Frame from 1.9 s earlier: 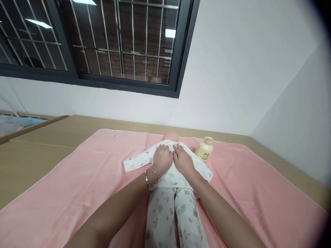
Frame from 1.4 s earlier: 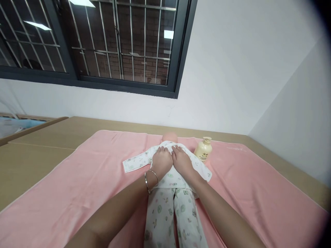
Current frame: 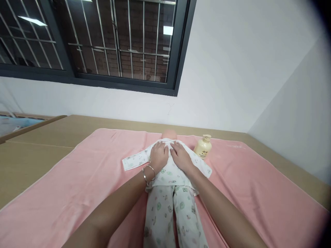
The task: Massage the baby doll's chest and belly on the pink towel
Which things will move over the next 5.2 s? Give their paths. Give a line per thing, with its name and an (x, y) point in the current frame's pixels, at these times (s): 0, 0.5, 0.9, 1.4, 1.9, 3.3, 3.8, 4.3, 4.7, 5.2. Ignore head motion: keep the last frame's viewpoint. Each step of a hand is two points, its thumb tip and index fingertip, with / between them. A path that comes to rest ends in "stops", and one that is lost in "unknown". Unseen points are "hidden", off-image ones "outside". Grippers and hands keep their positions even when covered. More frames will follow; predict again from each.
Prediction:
left hand: (167, 146)/(168, 144) (163, 145)/(160, 137) (164, 146)/(165, 142) (171, 133)/(177, 135) (184, 130)/(195, 132) (175, 140)/(194, 136) unknown
right hand: (172, 149)/(170, 146) (171, 151)/(170, 142) (170, 151)/(170, 140) (197, 137)/(194, 127) (204, 140)/(201, 131) (171, 173)/(174, 137) unknown

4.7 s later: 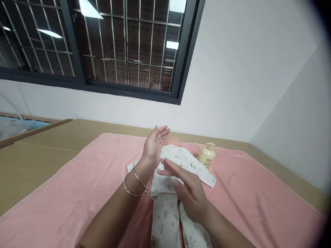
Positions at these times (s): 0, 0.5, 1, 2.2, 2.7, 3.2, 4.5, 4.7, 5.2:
left hand: (159, 128)/(168, 128) (173, 151)/(175, 152) (171, 153)/(173, 151) (174, 155)/(174, 154) (172, 155)/(172, 150) (173, 155)/(173, 154) (173, 157)/(173, 157) (172, 156)/(172, 154) (172, 157)/(171, 150)
right hand: (170, 181)/(163, 159) (176, 156)/(178, 150) (178, 157)/(179, 151) (179, 155)/(178, 150) (180, 155)/(179, 154) (179, 155)/(179, 154) (180, 157)/(177, 154) (180, 158)/(180, 161) (178, 156)/(178, 151)

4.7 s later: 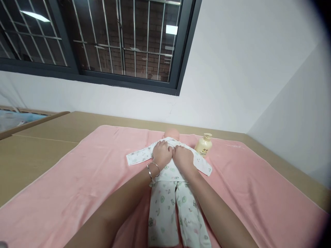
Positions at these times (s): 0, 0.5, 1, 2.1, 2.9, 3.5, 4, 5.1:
right hand: (176, 148)/(176, 151) (175, 146)/(175, 142) (175, 146)/(175, 141) (175, 146)/(174, 142) (175, 145)/(175, 140) (175, 148)/(177, 153) (175, 146)/(175, 141) (176, 144)/(175, 139)

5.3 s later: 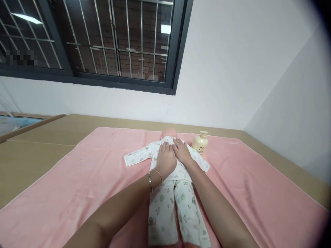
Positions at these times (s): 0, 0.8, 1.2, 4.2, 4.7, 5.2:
baby doll in white patterned pajamas: (172, 169) (172, 169) (171, 169) (161, 170) (161, 170) (171, 177)
left hand: (172, 153)/(171, 144) (167, 148)/(168, 142) (166, 146)/(165, 140) unknown

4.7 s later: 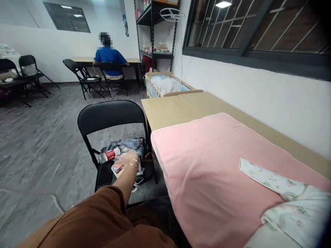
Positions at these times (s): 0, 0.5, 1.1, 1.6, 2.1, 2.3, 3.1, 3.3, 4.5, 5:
baby doll in white patterned pajamas: (308, 222) outside outside outside outside outside outside outside outside outside
left hand: (129, 149)/(117, 154) (263, 134)/(242, 102) unknown

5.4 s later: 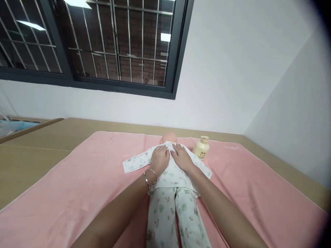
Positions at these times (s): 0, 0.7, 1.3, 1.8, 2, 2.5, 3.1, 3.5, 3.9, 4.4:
left hand: (167, 150)/(170, 149) (167, 150)/(167, 145) (168, 150)/(166, 144) (169, 151)/(169, 153) (169, 151)/(169, 154) (169, 150)/(168, 148) (170, 150)/(168, 145) (170, 150)/(169, 150) (169, 151)/(169, 150) (169, 152)/(172, 146)
right hand: (172, 151)/(172, 145) (173, 152)/(174, 146) (173, 152)/(174, 148) (174, 151)/(172, 146) (174, 151)/(172, 145) (173, 155)/(175, 156) (174, 151)/(173, 144) (174, 151)/(173, 144) (174, 152)/(174, 146) (173, 153)/(171, 147)

